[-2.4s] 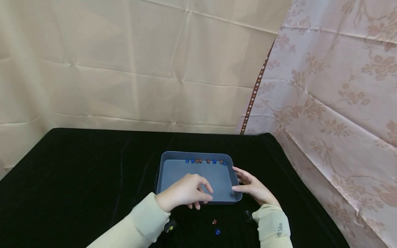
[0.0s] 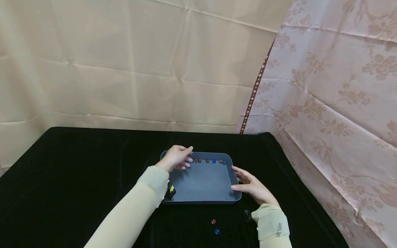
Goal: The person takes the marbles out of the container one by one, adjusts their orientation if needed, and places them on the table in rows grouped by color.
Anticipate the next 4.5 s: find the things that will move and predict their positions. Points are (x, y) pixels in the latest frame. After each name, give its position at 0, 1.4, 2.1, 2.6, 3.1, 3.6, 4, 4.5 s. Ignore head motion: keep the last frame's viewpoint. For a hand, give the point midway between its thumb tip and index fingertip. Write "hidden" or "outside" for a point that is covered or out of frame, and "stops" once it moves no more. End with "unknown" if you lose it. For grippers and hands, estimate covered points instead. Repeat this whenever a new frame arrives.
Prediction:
left hand: (193, 151) (189, 161) (189, 162) (189, 163) (190, 164) (190, 164) (192, 164) (195, 162)

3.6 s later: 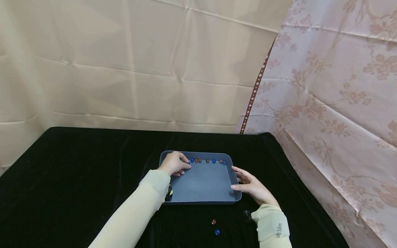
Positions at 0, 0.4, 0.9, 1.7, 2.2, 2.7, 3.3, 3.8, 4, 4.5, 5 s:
teal-blue glass marble: (189, 163) (189, 162) (193, 161) (199, 157) (202, 158) (205, 164) (206, 171) (204, 177) (203, 179) (201, 186) (200, 196)
left hand: (190, 165) (192, 164) (195, 162) (201, 158) (204, 160) (207, 166) (209, 173) (206, 178) (206, 180) (203, 187) (202, 196)

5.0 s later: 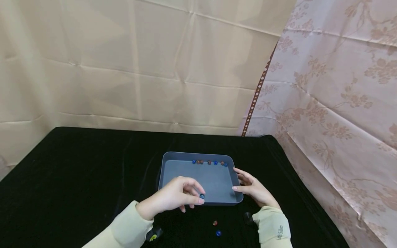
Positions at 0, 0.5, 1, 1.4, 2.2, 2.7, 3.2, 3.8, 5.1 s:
teal-blue glass marble: (202, 196) (203, 205) (204, 220) (205, 228) (206, 233) stops
left hand: (204, 197) (205, 206) (206, 222) (206, 230) (208, 236) (207, 237) (207, 236) (206, 236) (208, 228)

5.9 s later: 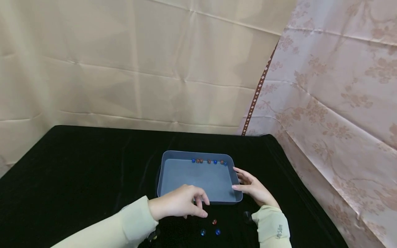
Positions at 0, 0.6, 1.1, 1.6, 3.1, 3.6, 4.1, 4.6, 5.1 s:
left hand: (208, 210) (206, 189) (205, 173) (204, 162) (196, 159) (196, 162) stops

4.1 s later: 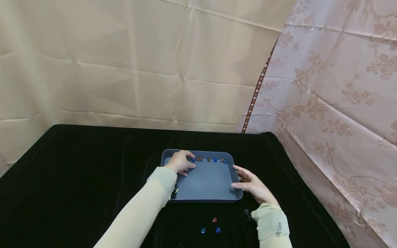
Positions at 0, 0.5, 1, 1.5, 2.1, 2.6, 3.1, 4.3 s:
cobalt-blue glass marble: (193, 160) (193, 161) (194, 160) (196, 162) (197, 160) (197, 159) (200, 160) (198, 175)
left hand: (196, 162) (196, 163) (195, 163) (198, 164) (200, 161) (200, 160) (202, 162) (201, 177)

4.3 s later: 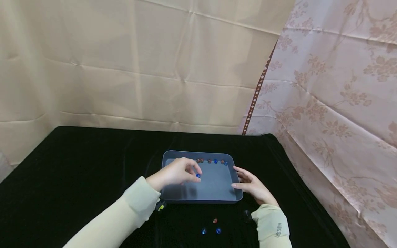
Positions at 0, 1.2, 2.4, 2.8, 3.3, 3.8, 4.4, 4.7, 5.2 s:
cobalt-blue glass marble: (198, 176) (200, 195) (195, 220) (193, 224) (192, 229) stops
left hand: (201, 178) (204, 197) (198, 222) (195, 228) (195, 233) stops

